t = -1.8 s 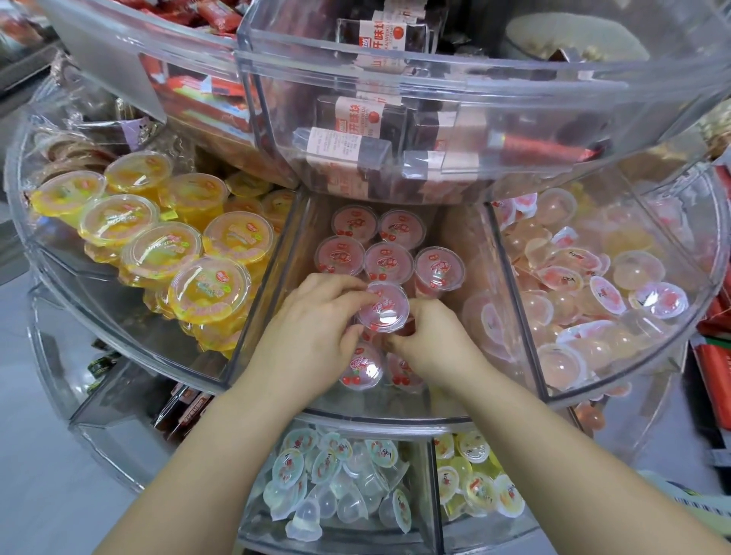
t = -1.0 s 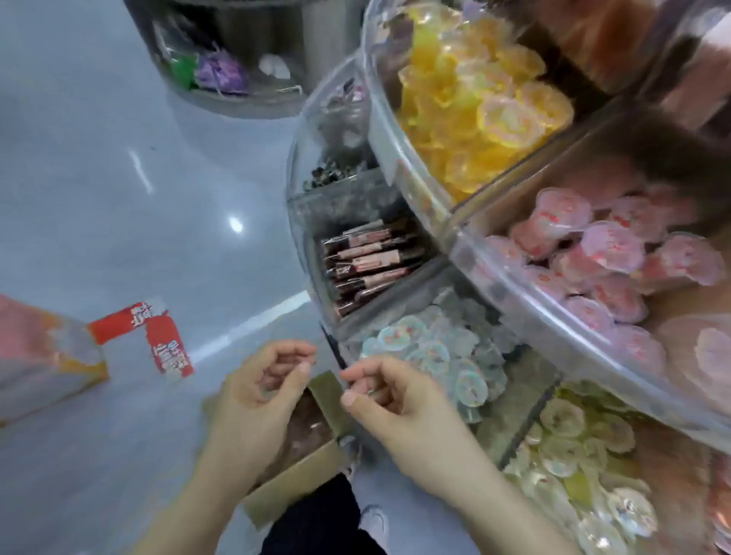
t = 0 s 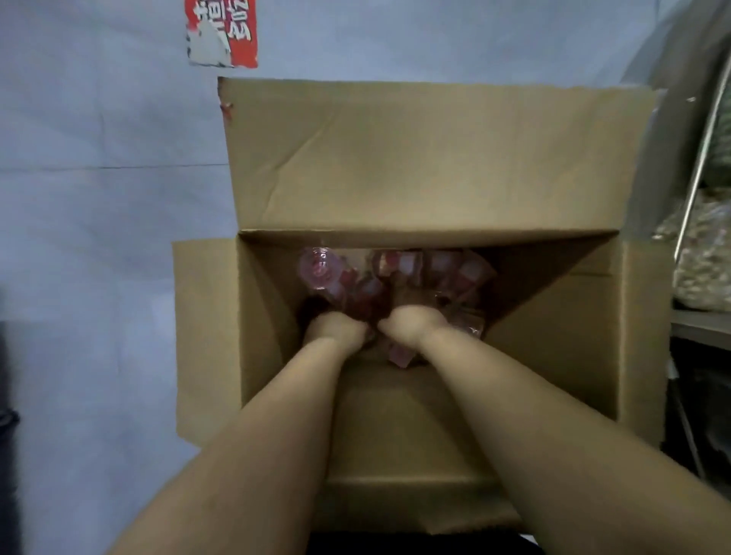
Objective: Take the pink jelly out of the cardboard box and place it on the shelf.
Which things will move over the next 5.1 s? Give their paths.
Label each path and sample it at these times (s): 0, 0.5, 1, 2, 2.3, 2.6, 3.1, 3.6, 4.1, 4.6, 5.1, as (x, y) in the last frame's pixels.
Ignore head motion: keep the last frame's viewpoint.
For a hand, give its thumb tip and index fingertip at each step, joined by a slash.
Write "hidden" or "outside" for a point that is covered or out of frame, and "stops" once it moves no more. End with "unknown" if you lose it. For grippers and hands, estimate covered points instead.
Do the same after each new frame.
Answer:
left hand: (372, 326)/(358, 326) (483, 399)/(404, 348) unknown
right hand: (375, 314)/(386, 303) (479, 382)/(543, 322) unknown

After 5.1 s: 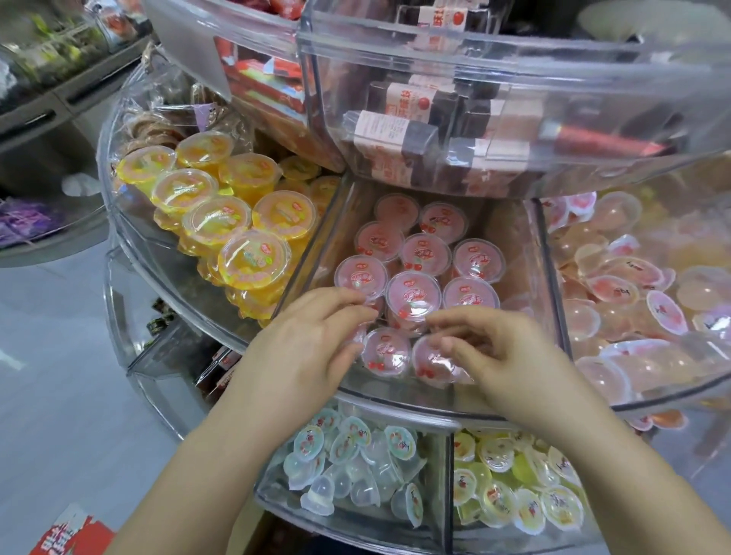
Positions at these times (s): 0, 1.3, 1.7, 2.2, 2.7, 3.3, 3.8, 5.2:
pink jelly cup: (356, 332) (345, 314) stops
pink jelly cup: hidden hidden hidden hidden outside outside outside (399, 329)
pink jelly cup: hidden hidden hidden hidden (316, 548) outside outside (450, 348)
left hand: (352, 355)/(370, 321) (333, 378)/(350, 354) outside outside outside outside outside (416, 374)/(409, 303)
right hand: (436, 339)/(412, 316) (396, 392)/(378, 368) outside outside/(304, 547) (312, 550)/(313, 534) outside outside (426, 382)/(432, 302)

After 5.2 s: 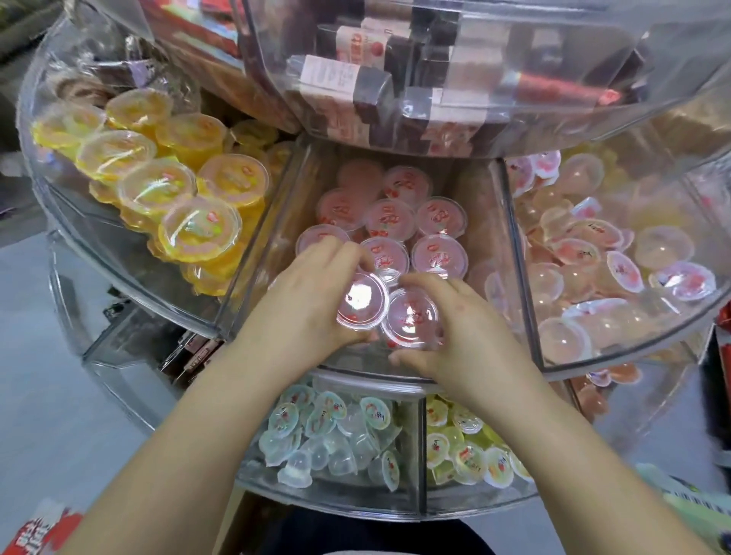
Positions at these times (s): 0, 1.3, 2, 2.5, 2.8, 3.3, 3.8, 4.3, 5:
pink jelly cup: outside outside outside outside outside outside (250, 544) outside outside
pink jelly cup: hidden hidden hidden hidden hidden hidden hidden (248, 554) outside
left hand: (378, 344)/(367, 273) (361, 350)/(367, 284) outside outside (251, 539)/outside (264, 537)/(253, 537) (267, 529)/(252, 535) outside outside/(220, 490)
right hand: (388, 352)/(392, 271) (403, 357)/(423, 262) outside (283, 541)/(279, 531) (283, 502)/(285, 502) (291, 513)/(291, 504) (269, 495)/(276, 485) outside/(246, 550) outside/(348, 517)

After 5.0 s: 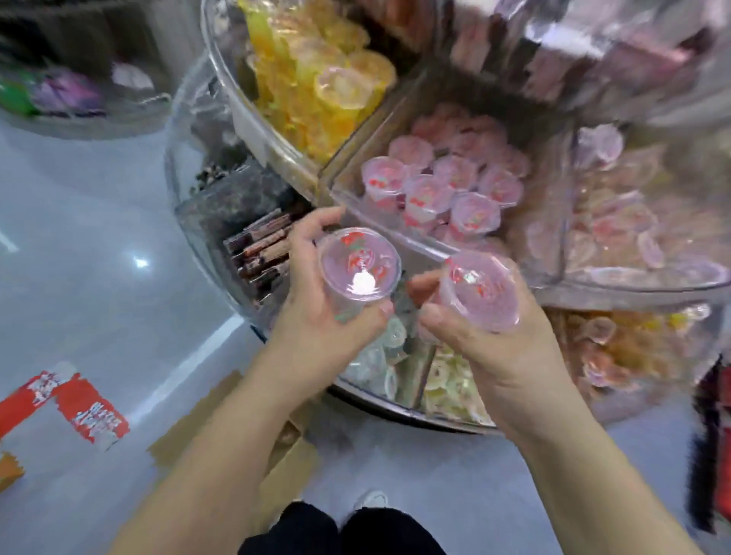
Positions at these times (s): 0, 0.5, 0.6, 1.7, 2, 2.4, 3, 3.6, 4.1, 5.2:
pink jelly cup: (360, 264) (510, 163) (514, 140) (513, 139) (482, 95) (447, 107) (447, 108) (435, 107) stops
pink jelly cup: (480, 291) (566, 213) (549, 216) (533, 226) (522, 230) stops
left hand: (392, 303)/(362, 222) (530, 225)/(501, 128) (528, 208)/(514, 129) (528, 172)/(520, 129) (485, 138)/(487, 66) (449, 144)/(449, 60) (446, 145)/(440, 67) (451, 136)/(438, 81) (209, 460)/(207, 448) (250, 443)/(253, 447)
right hand: (414, 322)/(444, 266) (539, 241)/(555, 184) (529, 242)/(545, 187) (535, 254)/(533, 218) (535, 179)/(545, 146) (445, 147)/(449, 96) (436, 134)/(443, 97) (475, 134)/(499, 85) (270, 436)/(255, 428) (264, 437)/(264, 422)

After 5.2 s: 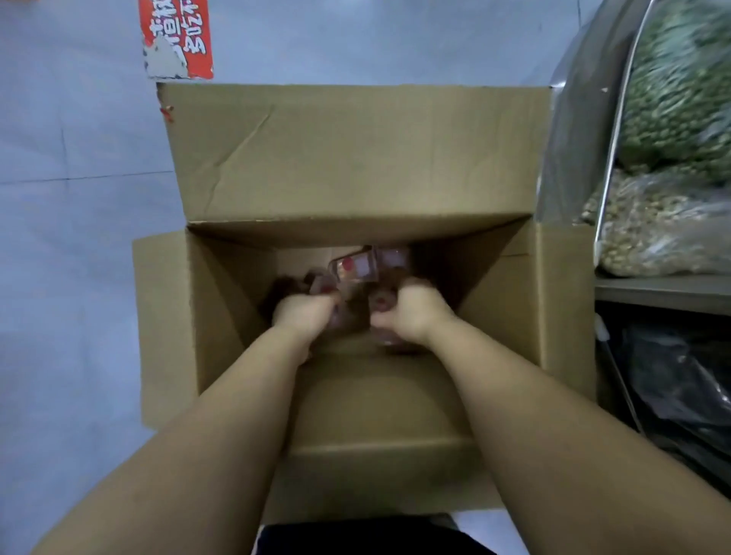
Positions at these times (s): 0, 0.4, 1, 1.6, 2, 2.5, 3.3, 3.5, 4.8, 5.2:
pink jelly cup: (327, 293) (289, 456) hidden hidden hidden hidden hidden hidden hidden hidden
pink jelly cup: (385, 315) outside hidden hidden hidden hidden hidden hidden hidden hidden
left hand: (337, 297)/(338, 309) (406, 484)/(294, 348) unknown

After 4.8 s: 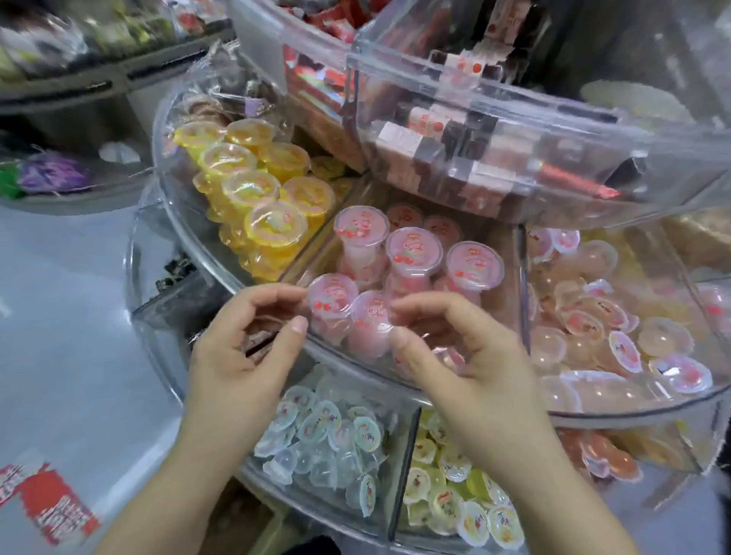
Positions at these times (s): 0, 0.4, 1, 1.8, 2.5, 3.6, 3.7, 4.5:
pink jelly cup: hidden hidden hidden outside (216, 539) (329, 285) (331, 286) (309, 285)
pink jelly cup: hidden hidden hidden outside (290, 549) (380, 295) (384, 298) (359, 296)
left hand: (308, 318)/(313, 295) outside outside outside outside/(222, 482) (328, 316)/(335, 264) (327, 316)/(335, 261) (322, 308)/(322, 263)
right hand: (388, 335)/(381, 315) outside (250, 537)/(254, 518) outside/(215, 543) outside/(256, 499) (369, 326)/(379, 276) (364, 326)/(380, 281) (387, 286)/(400, 258)

